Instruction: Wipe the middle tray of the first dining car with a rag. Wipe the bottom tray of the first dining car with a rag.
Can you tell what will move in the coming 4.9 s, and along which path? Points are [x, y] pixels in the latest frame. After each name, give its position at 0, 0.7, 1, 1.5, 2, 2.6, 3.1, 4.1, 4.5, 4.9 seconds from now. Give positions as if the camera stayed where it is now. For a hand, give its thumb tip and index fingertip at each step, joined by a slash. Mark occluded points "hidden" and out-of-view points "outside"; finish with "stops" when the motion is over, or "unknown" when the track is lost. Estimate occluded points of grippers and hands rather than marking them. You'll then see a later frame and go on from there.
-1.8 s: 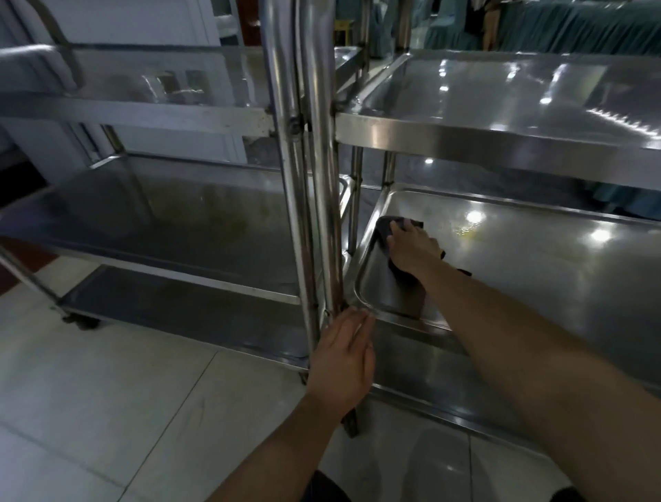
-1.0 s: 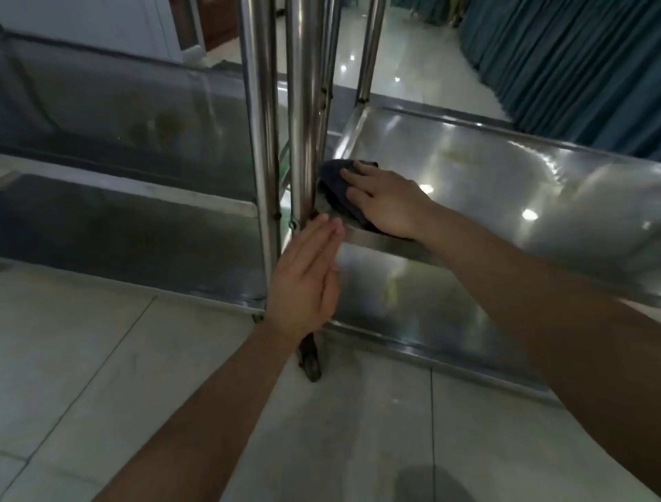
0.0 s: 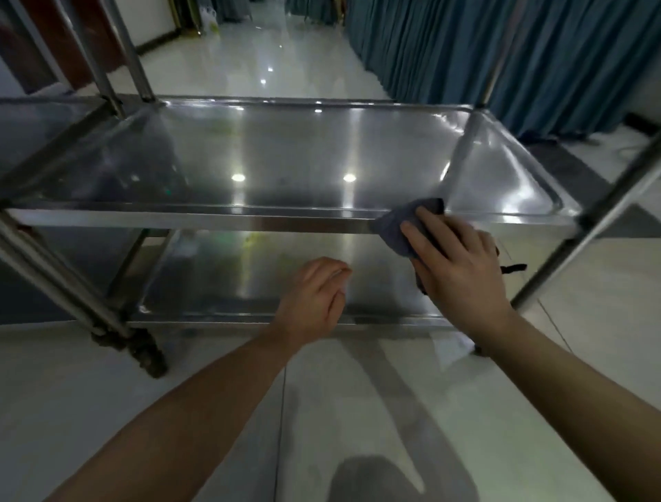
dark gray rag: [409, 228] [457, 301] [452, 274] [437, 254] [449, 299] [425, 253] [415, 273] [393, 249] [379, 270] [368, 294]
left hand: [338, 284]/[345, 271] [421, 338]/[419, 325] [416, 341]/[414, 323] [418, 341]/[414, 322] [402, 341]/[396, 322] [396, 344]/[394, 321] [397, 343]/[396, 322] [368, 343]/[369, 321] [346, 333]/[349, 312] [317, 335]/[317, 315]
right hand: [421, 256]/[415, 222] [451, 314]/[451, 291] [445, 279]/[447, 264] [429, 259]/[432, 245] [442, 308]/[443, 293] [419, 262]/[422, 244] [407, 284]/[411, 264] [386, 256]/[390, 242] [375, 277]/[378, 261] [362, 303]/[367, 285]

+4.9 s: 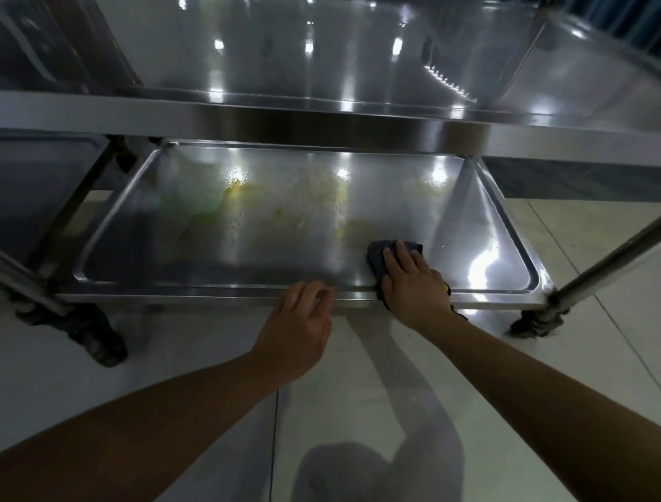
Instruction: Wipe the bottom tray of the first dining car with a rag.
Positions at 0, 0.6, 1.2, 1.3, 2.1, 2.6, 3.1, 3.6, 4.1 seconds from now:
dark gray rag: [391, 259] [383, 198] [367, 240] [367, 250] [337, 198] [318, 233] [293, 250] [295, 199] [280, 232]
left hand: [324, 312]/[324, 287] [325, 318]/[325, 288] [318, 321]/[321, 292] [307, 323]/[309, 295] [286, 320]/[287, 291] [283, 316]/[286, 290] [238, 313]/[239, 290] [244, 318]/[241, 291] [241, 311]/[240, 292]
right hand: [384, 271]/[388, 248] [375, 206]/[381, 189] [360, 253]/[365, 228] [360, 264]/[364, 238] [326, 207]/[333, 188] [311, 247]/[317, 222] [287, 263]/[291, 238] [284, 209]/[292, 190] [272, 247]/[277, 221]

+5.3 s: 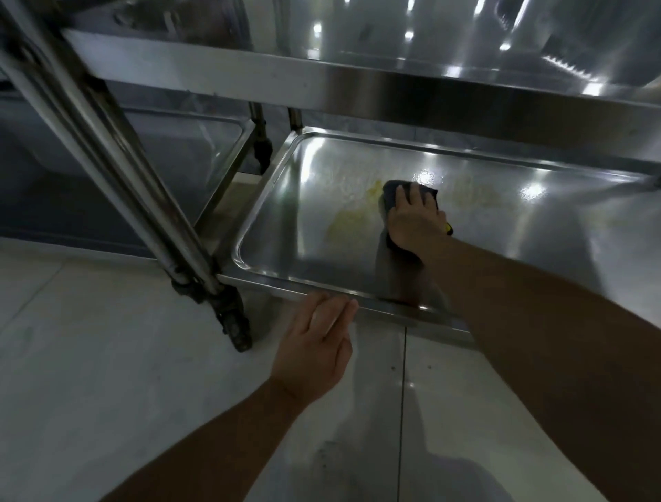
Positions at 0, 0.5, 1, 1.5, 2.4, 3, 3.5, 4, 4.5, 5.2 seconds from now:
dark gray rag: [406, 198] [396, 253] [360, 263] [368, 210] [338, 249] [333, 194] [311, 193] [270, 246] [296, 177] [267, 266]
left hand: [342, 327]/[347, 299] [325, 328]/[335, 300] [283, 309]/[293, 286] [284, 312]/[294, 285] [258, 303]/[270, 278] [244, 299]/[255, 277] [247, 299]/[256, 275] [237, 300]/[241, 275] [238, 301]/[242, 274] [223, 318]/[237, 289]
right hand: [394, 209]/[402, 187] [386, 271]/[392, 244] [350, 284]/[356, 253] [358, 224]/[367, 201] [328, 265]/[337, 237] [321, 207]/[330, 185] [301, 208]/[308, 185] [271, 260]/[267, 232] [284, 187]/[295, 172] [270, 292]/[264, 254]

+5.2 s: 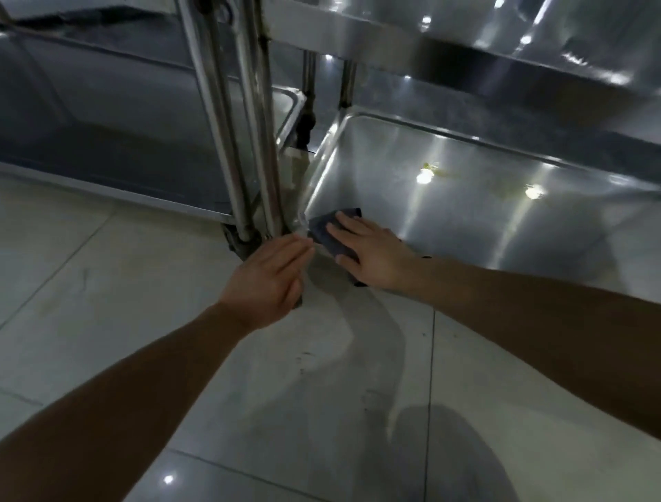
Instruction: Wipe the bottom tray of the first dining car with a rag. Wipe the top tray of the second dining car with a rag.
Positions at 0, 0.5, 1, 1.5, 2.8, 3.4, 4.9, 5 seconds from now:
dark gray rag: [335, 230] [530, 293] outside hidden hidden outside outside outside
left hand: [299, 271]/[308, 248] [469, 308]/[475, 288] outside unknown
right hand: [338, 253]/[331, 219] [539, 324]/[528, 289] outside unknown

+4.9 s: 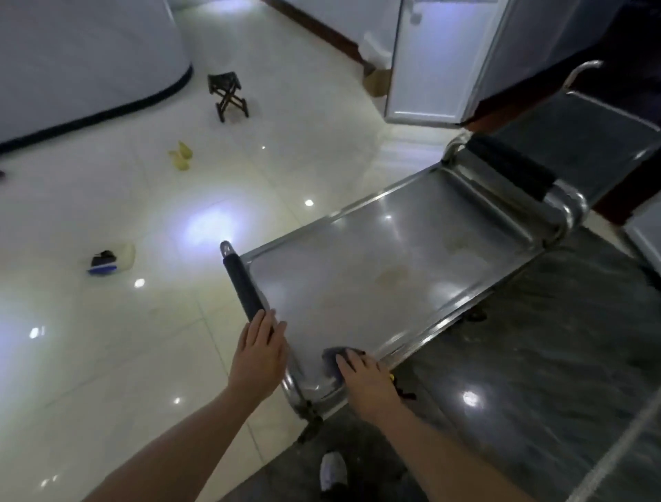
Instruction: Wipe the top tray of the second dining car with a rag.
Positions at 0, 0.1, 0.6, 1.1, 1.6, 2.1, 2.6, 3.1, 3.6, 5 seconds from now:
dark gray rag: [344, 362] [332, 362] [320, 366] [292, 315] [319, 350] [312, 317] [331, 321] [358, 333] [338, 285] [363, 266]
left hand: [281, 346]/[277, 331] [278, 347]/[273, 332] [271, 319]/[258, 306] [270, 318]/[253, 307] [273, 322]/[256, 311] [280, 323]/[261, 311] [280, 323]/[262, 311] [327, 342]/[310, 317] [364, 373]/[352, 362] [378, 373]/[370, 369]
right hand: [353, 388]/[342, 352] [343, 394]/[330, 357] [326, 397]/[315, 366] [287, 340]/[282, 312] [318, 375]/[312, 349] [309, 337]/[306, 313] [331, 342]/[325, 319] [361, 351]/[353, 333] [338, 300]/[331, 281] [363, 280]/[357, 263]

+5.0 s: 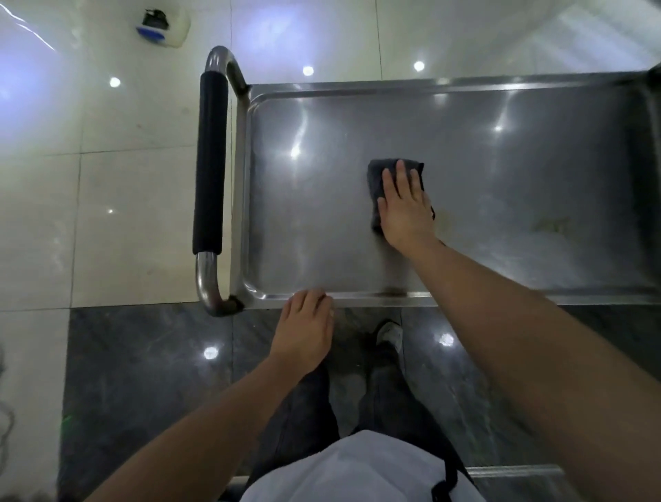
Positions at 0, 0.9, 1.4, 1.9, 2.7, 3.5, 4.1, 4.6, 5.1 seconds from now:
dark gray rag: [396, 179] [420, 202] [439, 193] [457, 265] [487, 181] [508, 235] [532, 184] [546, 258] [562, 170]
left hand: [327, 314]/[326, 302] [379, 320]/[376, 301] [377, 322]/[371, 301] [416, 317]/[409, 298] [434, 309]/[424, 301] [451, 311]/[443, 304] [470, 310]/[460, 296] [514, 309]/[500, 297] [518, 307]/[502, 296]
right hand: [383, 198]/[391, 170] [408, 218]/[414, 191] [426, 211]/[431, 184] [451, 291]/[450, 264] [475, 200]/[479, 172] [500, 253]/[501, 228] [518, 203]/[523, 175] [544, 284]/[535, 259] [551, 187]/[554, 160]

